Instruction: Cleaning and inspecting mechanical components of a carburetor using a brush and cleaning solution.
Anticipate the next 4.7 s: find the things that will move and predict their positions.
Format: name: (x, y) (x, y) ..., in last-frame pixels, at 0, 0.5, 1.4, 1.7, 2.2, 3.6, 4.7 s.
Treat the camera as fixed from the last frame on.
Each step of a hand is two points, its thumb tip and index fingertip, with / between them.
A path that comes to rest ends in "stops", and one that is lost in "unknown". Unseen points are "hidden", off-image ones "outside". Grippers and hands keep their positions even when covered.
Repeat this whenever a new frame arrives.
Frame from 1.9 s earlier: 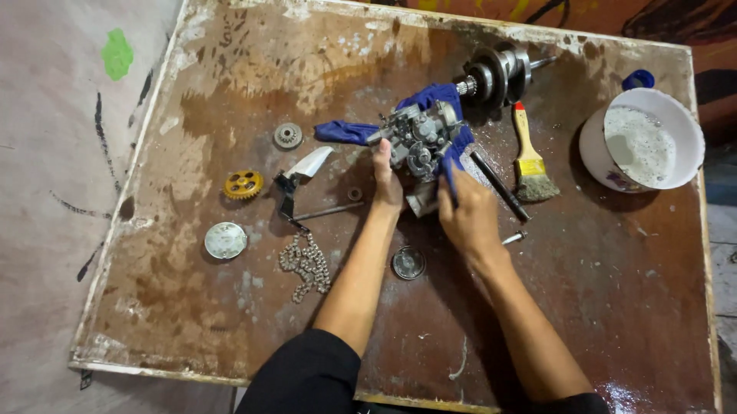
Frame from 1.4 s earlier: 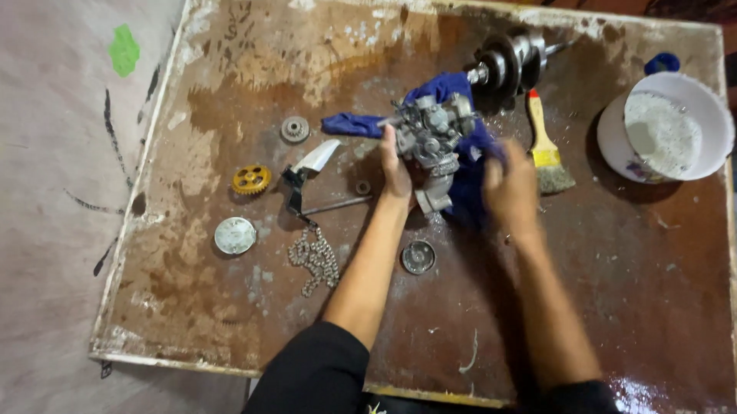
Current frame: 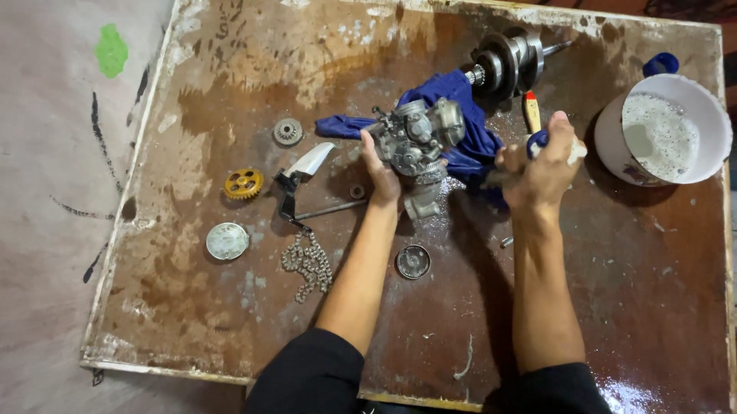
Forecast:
gray metal carburetor: (416, 144) (411, 145) (429, 142) (432, 144) (412, 129) (409, 143) (407, 129)
blue cloth: (473, 144) (512, 141) (512, 137) (512, 135) (496, 138) (452, 112) (491, 170)
left hand: (360, 131)/(408, 118) (354, 130)/(410, 113) (377, 132)/(411, 118) (385, 130)/(424, 114) (360, 123)/(393, 109) (347, 130)/(403, 112) (358, 143)/(410, 108)
right hand: (567, 116)/(548, 143) outside outside (724, 88)/(707, 95) (595, 111)/(601, 113) (443, 166)/(441, 155) (515, 150)/(541, 138)

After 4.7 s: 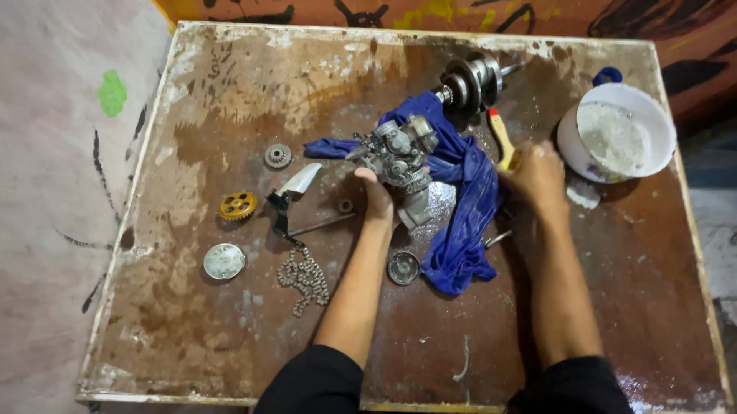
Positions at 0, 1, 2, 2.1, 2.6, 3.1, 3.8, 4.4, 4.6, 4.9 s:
gray metal carburetor: (397, 156) (406, 160) (385, 148) (386, 152) (382, 153) (377, 147) (394, 153) (393, 154) (391, 150) (397, 155)
paintbrush with red-tipped wooden handle: (508, 154) (647, 118) (656, 102) (680, 97) (656, 101) (700, 92) (719, 107) (701, 86) (705, 87) (700, 101)
left hand: (353, 172)/(398, 137) (362, 174)/(385, 144) (341, 164)/(381, 131) (341, 165)/(385, 132) (340, 163)/(386, 135) (342, 159)/(382, 129) (357, 159)/(397, 131) (355, 157)/(399, 131) (356, 154)/(397, 129) (368, 157)/(401, 132)
right hand: (498, 168)/(520, 156) (636, 119)/(641, 108) (648, 101)/(656, 108) (662, 95)/(671, 106) (632, 110)/(641, 101) (699, 84)/(693, 77) (698, 86)/(682, 102) (714, 73)/(680, 96) (719, 76)/(686, 94) (691, 91)/(692, 98)

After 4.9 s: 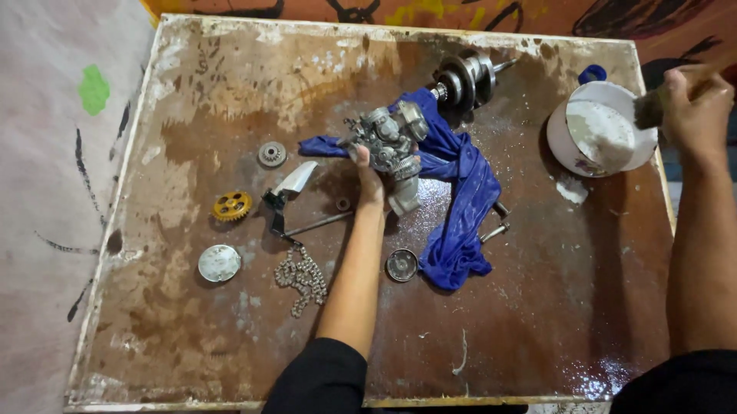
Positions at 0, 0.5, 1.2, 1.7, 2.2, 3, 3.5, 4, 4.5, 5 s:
gray metal carburetor: (389, 146) (413, 148) (414, 153) (418, 154) (422, 155) (421, 145) (407, 148) (396, 140) (396, 143) (389, 156)
paintbrush with red-tipped wooden handle: (682, 92) (663, 108) (491, 122) (486, 155) (506, 153) (443, 195) (436, 193) (392, 224) (514, 168) (500, 163)
left hand: (361, 147)/(393, 123) (397, 146)/(394, 130) (405, 148)/(410, 125) (406, 142)/(409, 126) (412, 146)/(413, 124) (360, 137)/(405, 128) (356, 130)/(400, 124) (340, 137)/(379, 135) (339, 139)/(373, 132) (334, 150)/(360, 141)
right hand: (673, 82)/(673, 91) (661, 98)/(655, 108) (456, 121)/(458, 115) (452, 149)/(450, 130) (470, 147)/(467, 137) (424, 173)/(415, 163) (423, 151)/(419, 145) (385, 205)/(376, 187) (488, 142)/(480, 140) (458, 153)/(457, 158)

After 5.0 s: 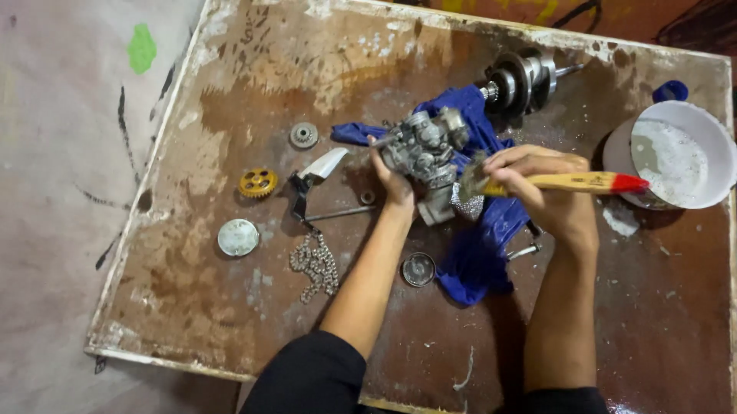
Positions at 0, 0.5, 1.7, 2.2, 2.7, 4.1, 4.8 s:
gray metal carburetor: (426, 153) (445, 150) (446, 151) (450, 152) (439, 147) (446, 160) (446, 167)
paintbrush with red-tipped wooden handle: (547, 182) (518, 179) (572, 115) (554, 98) (517, 142) (599, 137) (590, 162)
left hand: (370, 141)/(398, 134) (378, 148)/(395, 135) (406, 135)/(438, 128) (414, 135)/(432, 125) (388, 136)/(436, 127) (404, 140)/(442, 134) (414, 142)/(444, 139)
right hand: (501, 165)/(499, 170) (487, 169)/(483, 165) (505, 93)/(509, 85) (497, 85)/(506, 76) (473, 118)/(480, 120) (583, 116)/(570, 139) (588, 135)/(565, 160)

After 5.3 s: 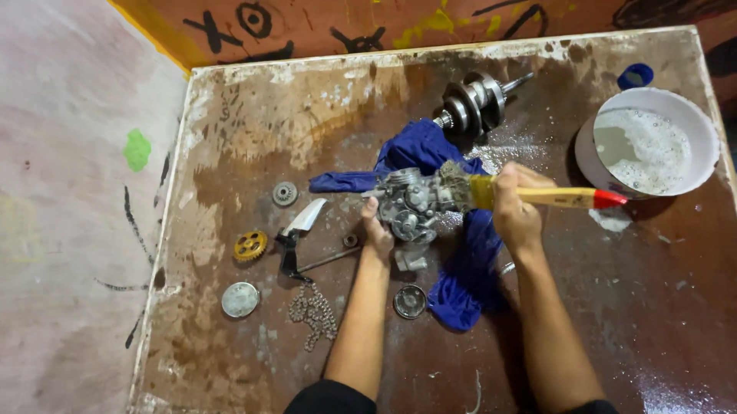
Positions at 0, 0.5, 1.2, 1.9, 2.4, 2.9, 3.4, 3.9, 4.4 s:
gray metal carburetor: (410, 208) (421, 211) (416, 210) (418, 224) (417, 242) (412, 244) (430, 237) (422, 234) (417, 229)
paintbrush with red-tipped wooden handle: (527, 194) (552, 180) (536, 181) (488, 138) (453, 145) (473, 154) (474, 138) (468, 153) (501, 192)
left hand: (371, 197)/(402, 182) (380, 202)/(407, 175) (387, 208)/(407, 178) (393, 232)/(415, 186) (381, 246)/(421, 195) (384, 256)/(414, 199) (397, 249)/(417, 196) (385, 246)/(411, 197) (404, 242)/(407, 195)
right hand: (508, 168)/(502, 193) (529, 165)/(509, 183) (502, 166)/(500, 175) (468, 145)/(458, 165) (445, 152)/(435, 169) (438, 178)/(455, 172) (439, 167)/(454, 163) (434, 173)/(448, 170) (463, 170)/(463, 166)

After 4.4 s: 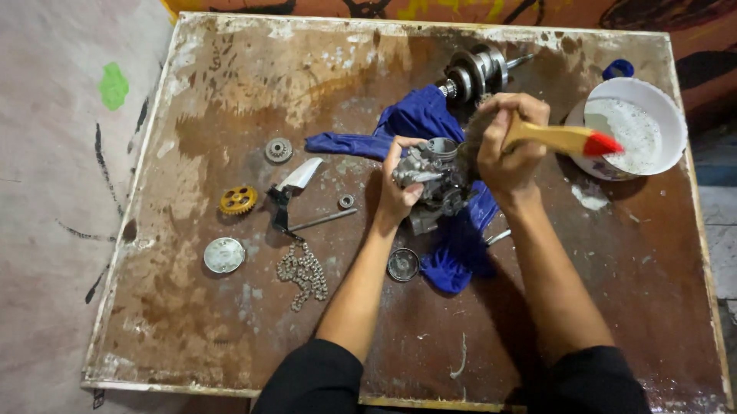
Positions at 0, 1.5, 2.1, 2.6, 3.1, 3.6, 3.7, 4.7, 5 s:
gray metal carburetor: (433, 178) (417, 169) (410, 154) (412, 151) (414, 156) (416, 149) (418, 150) (419, 144) (420, 151)
paintbrush with red-tipped wooden handle: (530, 135) (433, 195) (500, 135) (505, 150) (488, 147) (498, 134) (491, 160) (490, 141) (492, 131)
left hand: (423, 186)/(422, 146) (398, 169)/(412, 137) (391, 159)/(394, 129) (390, 151)/(392, 127) (401, 155)/(392, 124) (403, 153)/(396, 124) (404, 153)/(397, 126) (399, 147)/(395, 118) (412, 150)/(405, 121)
right hand: (494, 112)/(494, 108) (403, 192)/(419, 182) (470, 146)/(478, 128) (463, 145)/(464, 125) (457, 142)/(460, 137) (468, 138)/(464, 126) (462, 150)/(454, 136) (464, 137)/(467, 120) (468, 127)/(464, 128)

